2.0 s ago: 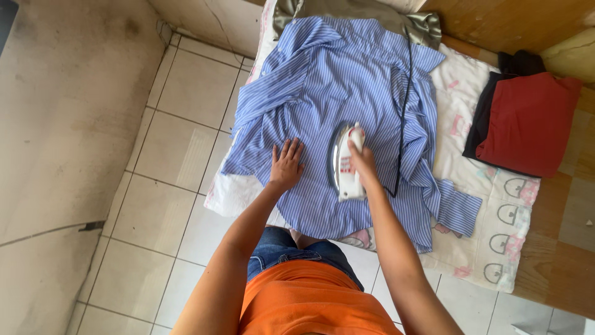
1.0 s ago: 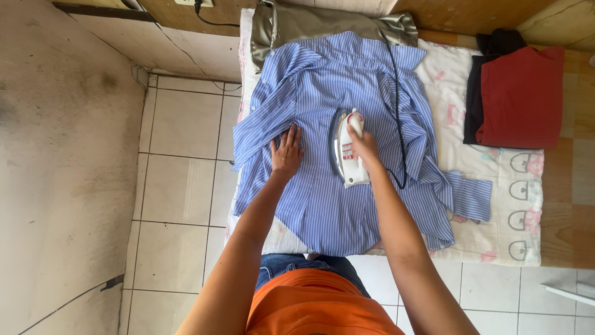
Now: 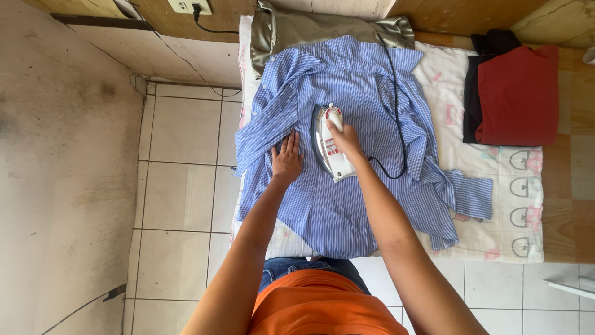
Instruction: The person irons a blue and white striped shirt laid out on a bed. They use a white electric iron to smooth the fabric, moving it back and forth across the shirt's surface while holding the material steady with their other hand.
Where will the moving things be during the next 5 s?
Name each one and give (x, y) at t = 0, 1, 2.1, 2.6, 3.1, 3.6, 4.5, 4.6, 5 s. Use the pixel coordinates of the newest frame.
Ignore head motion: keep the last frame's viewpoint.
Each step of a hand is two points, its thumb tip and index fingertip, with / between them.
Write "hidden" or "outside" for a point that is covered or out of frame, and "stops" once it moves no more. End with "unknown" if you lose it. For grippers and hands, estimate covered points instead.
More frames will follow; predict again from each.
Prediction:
white electric iron: (331, 142) (376, 185) (372, 198) (358, 158) (356, 128) (357, 162) (351, 145) (350, 153) (338, 137)
left hand: (303, 154)/(296, 132) (305, 158)/(312, 135) (304, 159)/(315, 141) (303, 158)/(313, 139) (303, 157)/(312, 139) (310, 127)/(311, 115) (292, 75)/(292, 70) (293, 74)/(293, 70) (307, 105)/(312, 86)
right hand: (327, 123)/(333, 137) (380, 166)/(379, 179) (371, 182)/(375, 196) (358, 138)/(359, 151) (356, 106)/(357, 120) (355, 144)/(359, 155) (348, 131)/(350, 142) (346, 139)/(346, 148) (334, 120)/(335, 128)

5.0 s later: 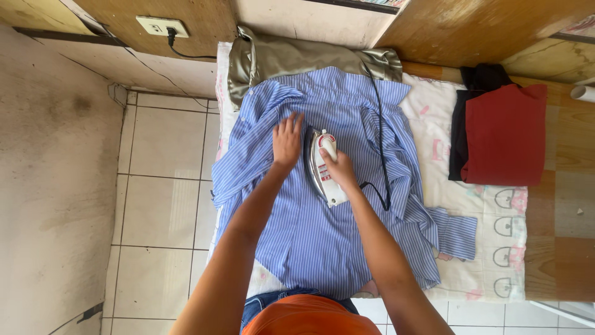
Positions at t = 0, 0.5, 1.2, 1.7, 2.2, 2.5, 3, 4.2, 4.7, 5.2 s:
white electric iron: (325, 167) (350, 195) (357, 155) (357, 221) (362, 226) (367, 210) (369, 259) (349, 239) (345, 214) (346, 241)
left hand: (294, 132)/(299, 112) (303, 141)/(302, 122) (301, 143)/(300, 125) (302, 155)/(305, 137) (322, 209)/(321, 189) (320, 209)/(319, 189) (316, 213)/(312, 192) (289, 217)/(283, 196) (288, 215)/(281, 196) (284, 214)/(277, 194)
right hand: (321, 150)/(322, 157) (350, 179)/(351, 188) (359, 135)/(358, 147) (356, 204)/(356, 214) (363, 209)/(362, 216) (370, 190)/(369, 202) (370, 243)/(372, 254) (348, 221)/(354, 234) (343, 193)/(346, 206) (342, 223)/(348, 236)

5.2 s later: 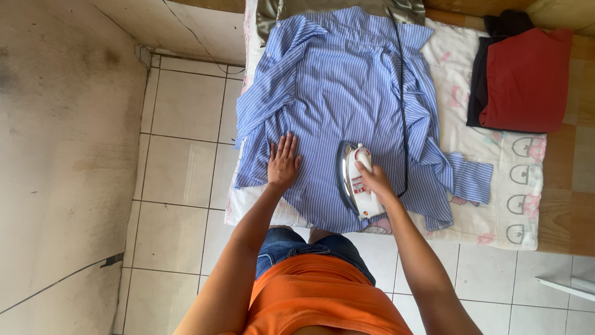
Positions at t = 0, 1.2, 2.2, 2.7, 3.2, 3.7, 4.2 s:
white electric iron: (360, 181) (335, 146) (323, 148) (325, 184) (328, 204) (327, 204) (361, 207)
left hand: (299, 155)/(293, 137) (291, 153)/(287, 134) (289, 151)/(285, 135) (285, 151)/(278, 134) (280, 148)/(279, 133) (291, 159)/(288, 140) (292, 160)/(288, 141)
right hand: (356, 163)/(362, 177) (332, 125)/(338, 140) (320, 129)/(325, 143) (316, 173)/(318, 174) (314, 203)/(320, 195) (316, 208)/(320, 200) (352, 209)/(357, 204)

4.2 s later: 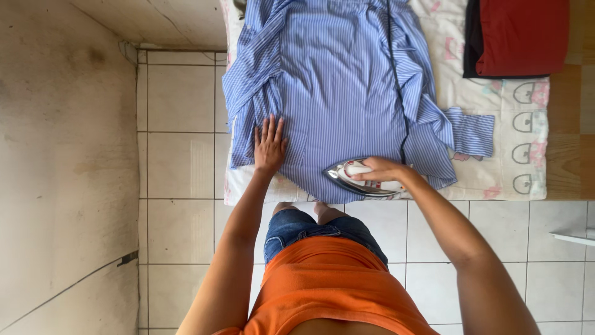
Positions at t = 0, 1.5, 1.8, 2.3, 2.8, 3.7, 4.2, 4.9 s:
white electric iron: (363, 178) (348, 183) (364, 180) (430, 169) (383, 145) (382, 140) (383, 102) (403, 142)
left hand: (287, 138)/(281, 118) (285, 142)/(279, 124) (285, 144)/(279, 125) (291, 143)/(284, 123) (306, 141)/(299, 122) (306, 146)/(300, 127) (306, 121)/(299, 102) (307, 114)/(299, 95)
right hand: (354, 180)/(359, 175) (339, 200)/(341, 189) (353, 192)/(357, 183) (429, 154)/(433, 162) (379, 125)/(382, 136) (381, 120)/(383, 133) (386, 78)/(385, 91) (402, 122)/(403, 133)

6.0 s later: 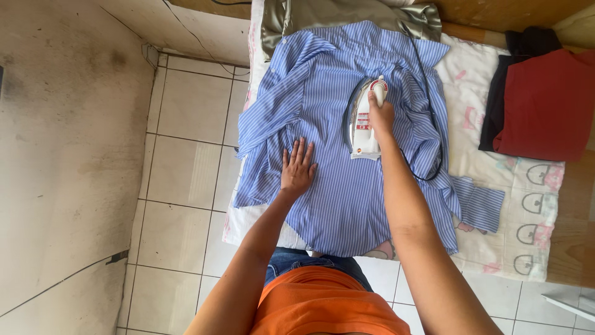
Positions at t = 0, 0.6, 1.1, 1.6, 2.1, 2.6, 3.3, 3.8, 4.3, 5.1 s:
white electric iron: (367, 118) (365, 162) (377, 124) (369, 173) (361, 198) (349, 141) (359, 185) (371, 182) (383, 132) (377, 199)
left hand: (315, 163)/(310, 142) (316, 163)/(311, 142) (316, 164)/(311, 143) (315, 164)/(311, 142) (314, 161)/(310, 142) (313, 162)/(310, 143) (313, 161)/(310, 142) (312, 161)/(309, 143) (312, 162)/(309, 143) (329, 168)/(328, 148)
right hand: (370, 93)/(370, 107) (369, 142)/(369, 156) (385, 97)/(383, 112) (372, 154)/(372, 167) (355, 184)/(358, 193) (347, 120)/(349, 134) (357, 169)/(360, 183) (372, 165)/(374, 176) (388, 105)/(387, 117) (380, 181)/(378, 192)

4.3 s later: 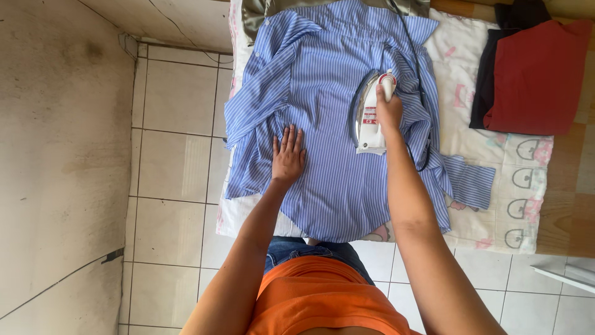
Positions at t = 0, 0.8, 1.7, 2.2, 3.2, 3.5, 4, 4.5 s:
white electric iron: (374, 114) (371, 183) (378, 142) (394, 197) (343, 200) (361, 203) (407, 201) (383, 192)
left hand: (303, 149)/(299, 130) (321, 154)/(319, 133) (322, 155)/(318, 134) (320, 156)/(316, 136) (290, 183)/(283, 163) (291, 183)/(284, 163) (292, 181)/(282, 161) (290, 176)/(283, 157)
right hand: (378, 86)/(377, 98) (372, 164)/(371, 176) (381, 119)/(379, 134) (390, 185)/(395, 194) (328, 213)/(335, 203) (348, 216)/(355, 205) (396, 214)/(403, 201) (365, 189)/(379, 186)

